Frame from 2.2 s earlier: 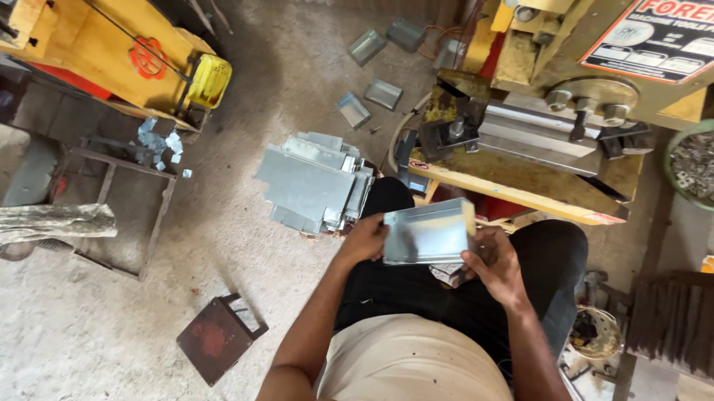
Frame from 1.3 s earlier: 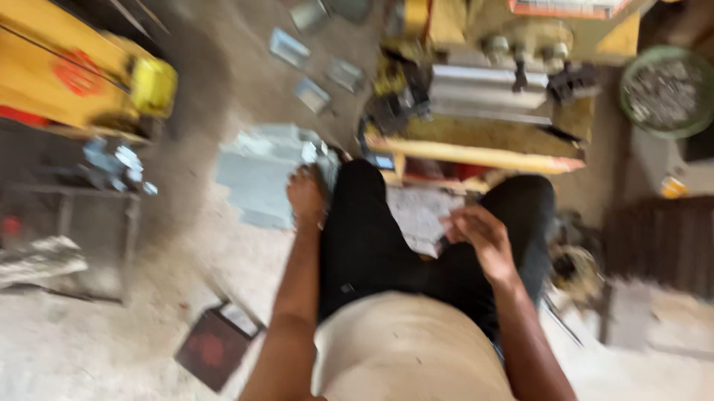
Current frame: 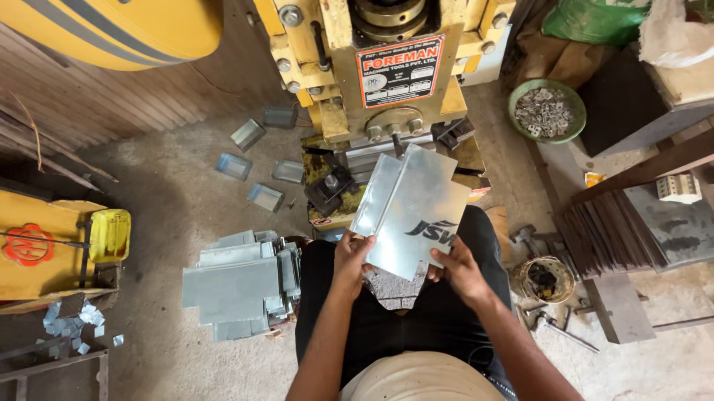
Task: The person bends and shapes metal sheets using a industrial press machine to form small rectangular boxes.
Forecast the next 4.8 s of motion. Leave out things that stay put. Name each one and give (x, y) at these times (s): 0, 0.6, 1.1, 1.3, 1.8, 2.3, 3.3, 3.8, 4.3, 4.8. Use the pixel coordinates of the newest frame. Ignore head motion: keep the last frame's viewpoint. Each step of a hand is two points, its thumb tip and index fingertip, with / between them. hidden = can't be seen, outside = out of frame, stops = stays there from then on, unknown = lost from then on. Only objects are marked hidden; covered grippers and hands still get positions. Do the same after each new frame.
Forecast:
metal sheet with JSW logo: (411, 212) (402, 199) (403, 199) (404, 191) (414, 190) (406, 191) (400, 186) (401, 182) (398, 188) (395, 183)
left hand: (371, 240)/(365, 234) (365, 232)/(369, 228) (361, 228)/(366, 215) (350, 222)/(367, 213) (342, 226)/(376, 209) (367, 212)/(371, 211) (336, 214)/(361, 204) (344, 218)/(385, 212) (366, 224)/(360, 210) (356, 221)/(360, 209)
right hand: (433, 250)/(433, 238) (449, 215)/(454, 191) (458, 204)/(452, 188) (475, 188)/(450, 189) (445, 211)/(435, 203) (470, 210)/(477, 189) (469, 187)/(449, 182) (452, 174)/(439, 178) (411, 222)/(400, 233) (404, 218)/(399, 220)

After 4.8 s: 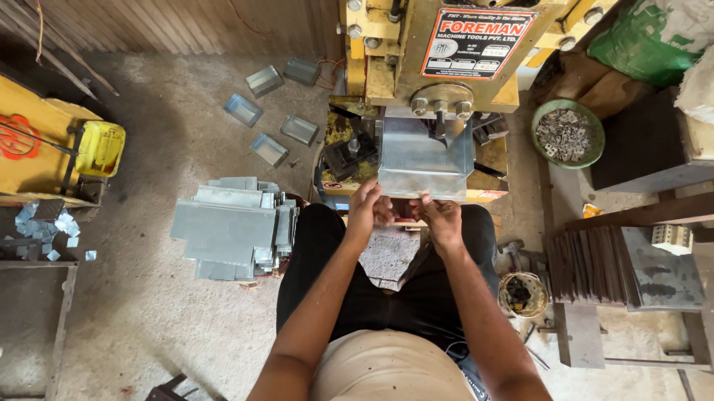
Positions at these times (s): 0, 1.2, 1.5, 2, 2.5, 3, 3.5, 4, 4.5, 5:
metal sheet with JSW logo: (424, 159) (453, 201) (439, 183) (428, 151) (430, 139) (427, 160) (371, 230) (234, 102) hidden hidden
plain galvanized metal sheet: (224, 233) (224, 233) (224, 233) (224, 233) (224, 233) (224, 233) (224, 233) (224, 233) (224, 233) (238, 222)
left hand: (378, 188)/(382, 178) (431, 209)/(441, 223) (363, 185)/(390, 177) (393, 172)/(382, 149) (395, 173)/(369, 155) (389, 192)/(377, 173) (337, 235)/(334, 219) (268, 207)/(241, 188) (280, 224)/(272, 205) (211, 208)/(199, 194)
right hand: (425, 197)/(419, 197) (507, 211)/(475, 196) (472, 199)/(487, 174) (440, 177)/(468, 147) (442, 177)/(479, 150) (473, 181)/(473, 173) (417, 238)/(417, 219) (389, 249)/(377, 243) (398, 244)/(388, 240) (399, 242)/(389, 240)

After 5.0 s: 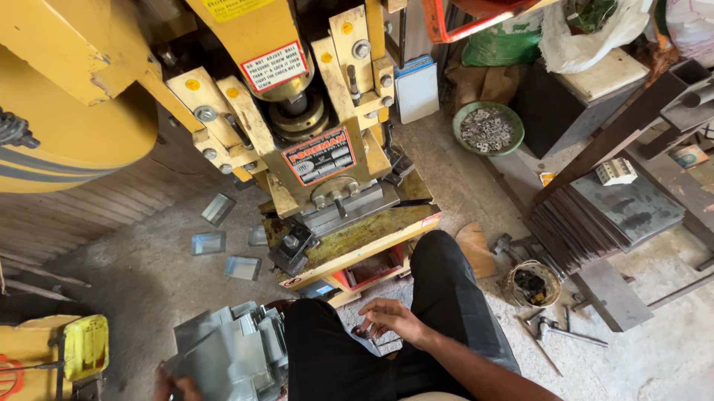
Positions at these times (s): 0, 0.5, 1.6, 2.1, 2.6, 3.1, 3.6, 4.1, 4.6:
plain galvanized metal sheet: (218, 362) (293, 322) (358, 252) (360, 244) (361, 246) (366, 238) (360, 252) (361, 235) (358, 234)
left hand: (186, 361)/(171, 351) (234, 353)/(225, 337) (334, 292)/(337, 286) (328, 276)/(324, 258) (312, 274)/(329, 259) (306, 277)/(331, 255) (352, 275)/(346, 257) (334, 284)/(329, 266) (324, 280)/(330, 263)
right hand: (369, 313)/(362, 315) (370, 319)/(360, 312) (406, 250)/(402, 236) (410, 243)/(406, 226) (419, 228)/(406, 222) (403, 218)/(397, 220) (423, 262)/(418, 257) (417, 259)/(414, 228) (418, 240)/(406, 225)

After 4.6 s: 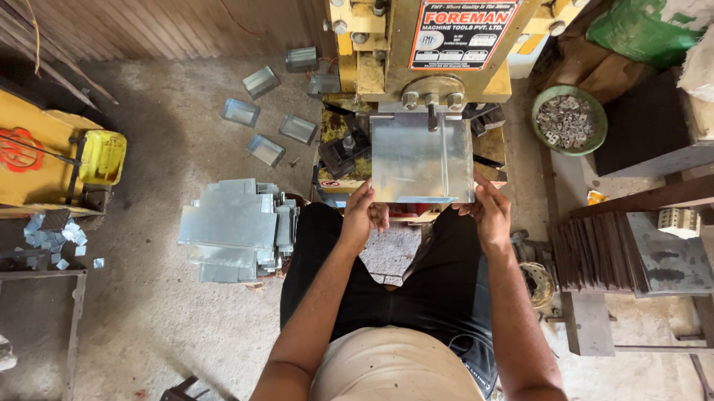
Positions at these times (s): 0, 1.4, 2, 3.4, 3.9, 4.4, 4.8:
plain galvanized metal sheet: (422, 159) (411, 153) (424, 136) (417, 141) (421, 137) (426, 136) (416, 177)
left hand: (369, 190)/(379, 177) (373, 184)/(363, 164) (396, 196)/(402, 188) (385, 169)/(381, 164) (388, 164)/(369, 145) (403, 177)/(374, 139) (371, 193)/(372, 188)
right hand: (480, 189)/(472, 170) (422, 188)/(411, 195) (435, 193)/(422, 192) (436, 172)/(461, 154) (442, 162)/(465, 145) (442, 160)/(464, 137) (454, 197)/(471, 181)

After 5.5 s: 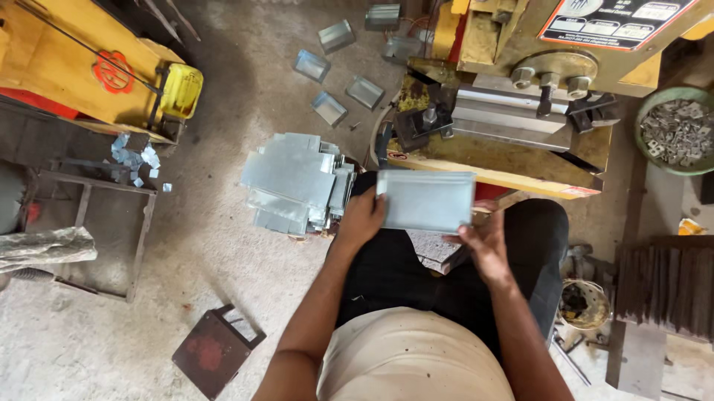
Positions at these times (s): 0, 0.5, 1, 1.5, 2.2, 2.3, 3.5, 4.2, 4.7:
plain galvanized metal sheet: (425, 200) (308, 88) (327, 94) stops
plain galvanized metal sheet: (289, 170) (289, 170) (289, 170) (278, 185) (272, 177) (295, 171) (500, 170) (517, 149) (545, 166)
left hand: (383, 194)/(381, 191) (288, 180)/(271, 167) (328, 200)/(319, 189) (270, 213)/(236, 220) (261, 188)/(242, 183) (271, 188)/(252, 180) (437, 183)/(442, 170) (418, 162)/(448, 166) (469, 204)/(490, 195)
right hand: (462, 226)/(475, 202) (437, 237)/(429, 225) (450, 233)/(441, 223) (450, 224)/(440, 219) (446, 233)/(438, 226) (450, 235)/(442, 227) (535, 208)/(547, 187) (586, 186)/(560, 173) (516, 226)/(515, 197)

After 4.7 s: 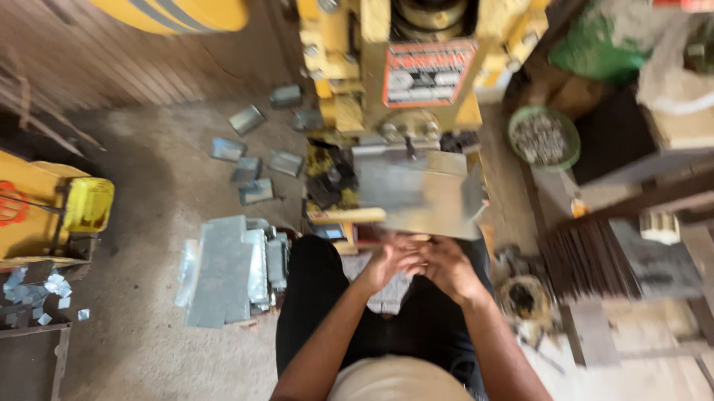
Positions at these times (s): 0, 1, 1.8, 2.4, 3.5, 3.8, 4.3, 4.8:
plain galvanized metal sheet: (418, 195) (400, 198) (398, 191) (401, 194) (395, 188) (393, 184) (393, 183) (398, 178)
left hand: (386, 240)/(407, 227) (361, 214)/(367, 206) (355, 220)/(360, 210) (338, 215)/(359, 209) (368, 220)/(356, 202) (366, 217)/(358, 199) (369, 229)/(373, 220) (395, 204)/(399, 214)
right hand: (426, 247)/(419, 223) (466, 238)/(454, 228) (450, 216)/(451, 202) (472, 201)/(453, 197) (411, 234)/(401, 231) (405, 220)/(400, 223) (404, 218)/(400, 220) (426, 226)/(422, 225)

